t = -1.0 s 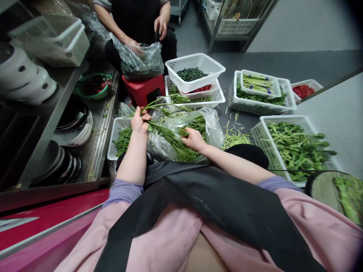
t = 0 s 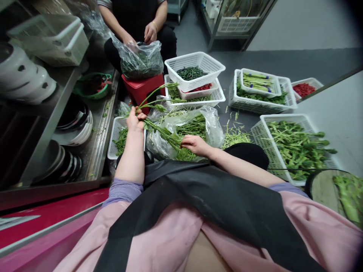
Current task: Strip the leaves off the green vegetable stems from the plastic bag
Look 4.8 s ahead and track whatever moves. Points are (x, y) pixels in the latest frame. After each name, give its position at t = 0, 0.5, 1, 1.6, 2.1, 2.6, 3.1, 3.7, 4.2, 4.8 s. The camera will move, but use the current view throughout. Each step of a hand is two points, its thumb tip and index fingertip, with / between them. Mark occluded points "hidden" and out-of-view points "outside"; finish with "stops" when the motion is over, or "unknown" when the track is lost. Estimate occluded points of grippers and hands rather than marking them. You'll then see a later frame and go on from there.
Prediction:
bunch of leafy green stems: (153, 125) (156, 124) (165, 123) (162, 124) (164, 125) (166, 125) (167, 126) (170, 129) (164, 125) (164, 128)
left hand: (134, 104)/(137, 109) (143, 102)/(146, 107) (159, 105)/(161, 111) (163, 107)/(162, 113) (164, 108)/(163, 113) (171, 113)/(170, 116) (171, 113)/(171, 117) (179, 119)/(176, 120) (171, 109)/(167, 112) (171, 111)/(168, 115)
right hand: (181, 144)/(180, 147) (209, 128)/(202, 124) (189, 126)/(187, 131) (199, 127)/(200, 130) (187, 131)/(186, 133) (193, 125)/(195, 127) (198, 116)/(200, 119) (180, 128)/(183, 130) (199, 120)/(203, 121) (192, 136)/(191, 139)

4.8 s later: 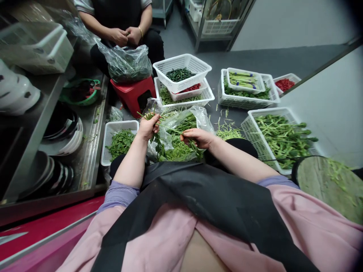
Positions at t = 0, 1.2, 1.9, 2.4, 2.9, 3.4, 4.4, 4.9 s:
bunch of leafy green stems: (155, 130) (163, 133) (161, 135) (164, 137) (163, 144) (155, 127) (161, 123) (158, 122)
left hand: (161, 114)/(158, 117) (172, 120)/(166, 121) (173, 126)/(167, 126) (179, 132)/(174, 131) (178, 138)/(171, 133) (163, 114)/(162, 112) (163, 112)/(160, 114) (160, 109)/(157, 113)
right hand: (182, 136)/(182, 140) (185, 130)/(188, 132) (180, 139)/(181, 140) (181, 137)/(182, 139) (194, 129)/(196, 130) (159, 143)/(161, 140) (176, 128)/(178, 127) (171, 133)/(176, 132)

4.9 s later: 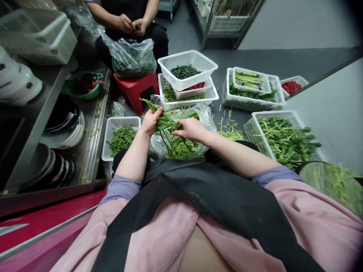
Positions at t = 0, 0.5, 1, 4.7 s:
bunch of leafy green stems: (162, 120) (155, 117) (149, 117) (156, 116)
left hand: (165, 106)/(161, 110) (154, 102)/(154, 110) (140, 99)/(142, 107) (150, 103)/(149, 105)
right hand: (174, 132)/(179, 131) (187, 115)/(189, 115) (188, 132)/(189, 134) (190, 117)/(189, 118)

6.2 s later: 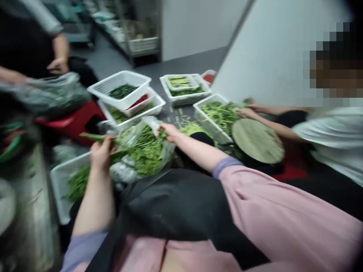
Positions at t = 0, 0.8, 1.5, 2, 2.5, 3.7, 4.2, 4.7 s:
bunch of leafy green stems: (111, 144) (111, 154) (114, 152) (115, 152) (107, 156) (110, 155) (112, 158) (115, 161)
left hand: (114, 138)/(113, 142) (108, 142)/(112, 139) (112, 144)/(117, 143) (117, 143)/(122, 142) (98, 140)/(105, 143) (98, 141)/(104, 144) (108, 141)/(112, 144) (111, 140)/(115, 144)
right hand: (147, 131)/(154, 133) (133, 150)/(134, 150) (125, 144)/(131, 145) (125, 145)/(129, 144) (161, 110)/(164, 115) (145, 141)/(147, 142) (130, 154)/(135, 154) unknown

